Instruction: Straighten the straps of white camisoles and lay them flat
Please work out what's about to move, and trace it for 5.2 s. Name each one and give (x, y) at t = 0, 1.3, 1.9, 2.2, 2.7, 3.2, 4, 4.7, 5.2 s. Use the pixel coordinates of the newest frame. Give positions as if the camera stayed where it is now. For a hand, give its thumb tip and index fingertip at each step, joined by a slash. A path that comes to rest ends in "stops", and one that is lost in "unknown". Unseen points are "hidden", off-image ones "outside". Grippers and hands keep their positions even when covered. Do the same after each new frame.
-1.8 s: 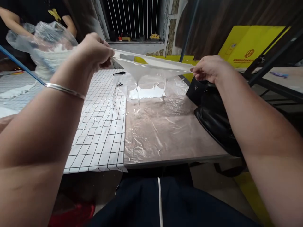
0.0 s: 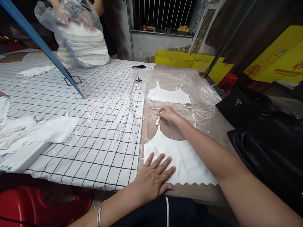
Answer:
white camisole: (178, 158) (189, 171) (183, 160) (181, 163) (180, 162) (180, 165) (180, 165) (176, 158) (178, 159)
left hand: (173, 189)/(175, 169) (171, 144)/(181, 142) (165, 124)/(170, 124) (162, 139)/(157, 141) (164, 151)/(162, 150) (165, 149)/(164, 150) (164, 150)/(163, 151) (172, 190)/(170, 164) (192, 132)/(185, 132)
right hand: (157, 117)/(158, 115) (188, 169)/(177, 158) (179, 177)/(173, 175) (182, 139)/(179, 139) (176, 133)/(176, 133) (166, 150)/(170, 142) (166, 151)/(168, 147) (157, 118)/(162, 118) (185, 175)/(185, 157)

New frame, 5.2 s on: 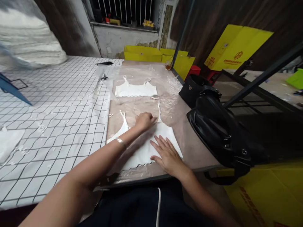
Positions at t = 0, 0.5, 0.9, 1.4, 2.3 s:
white camisole: (144, 146) (147, 147) (147, 146) (151, 149) (146, 147)
right hand: (151, 159)/(150, 143) (150, 161)/(150, 144) (156, 155)/(153, 142) (177, 129)/(171, 129) (168, 119)/(169, 120)

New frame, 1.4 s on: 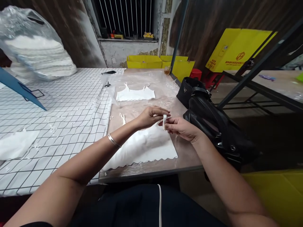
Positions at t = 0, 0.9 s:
left hand: (164, 117)/(170, 117) (152, 137)/(150, 139)
right hand: (164, 125)/(162, 126) (161, 119)/(163, 120)

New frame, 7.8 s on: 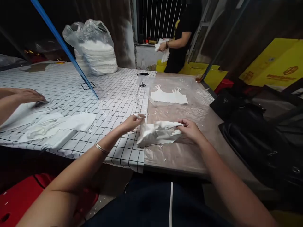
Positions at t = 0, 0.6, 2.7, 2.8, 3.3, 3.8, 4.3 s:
white camisole: (160, 132) (167, 140) (176, 137) (177, 137) (174, 137) (174, 137) (170, 139)
right hand: (176, 127)/(176, 125) (186, 146)/(184, 139) (161, 155)/(161, 147) (169, 163)/(165, 154) (203, 142)/(203, 143) (206, 133)/(207, 135) (183, 127)/(181, 124)

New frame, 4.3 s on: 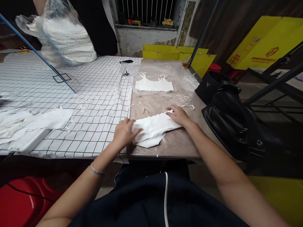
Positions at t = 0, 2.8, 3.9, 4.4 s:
white camisole: (154, 127) (165, 131) (166, 136) (169, 135)
left hand: (141, 131)/(136, 126) (189, 122)/(184, 123) unknown
right hand: (167, 115)/(165, 112) (141, 158)/(138, 156) (147, 146)/(144, 134) (150, 140)/(146, 132)

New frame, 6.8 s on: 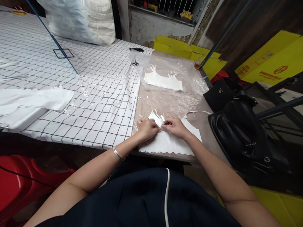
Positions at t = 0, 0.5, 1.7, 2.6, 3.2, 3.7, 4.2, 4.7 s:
white camisole: (169, 139) (171, 139) (168, 143) (166, 145) (169, 144) (171, 142) (177, 143) (172, 145)
left hand: (159, 128)/(156, 132) (157, 129)/(155, 120) (158, 148)/(155, 150) (198, 130)/(193, 123) (197, 122)/(197, 124) (213, 82)/(212, 87) (232, 123)/(236, 121) (204, 140)/(203, 137)
right hand: (161, 126)/(164, 127) (161, 123)/(164, 125) (181, 144)/(179, 137) (175, 150)/(175, 138) (175, 150)/(175, 138) (178, 147)/(178, 138) (201, 119)/(199, 123) (205, 130)/(204, 126)

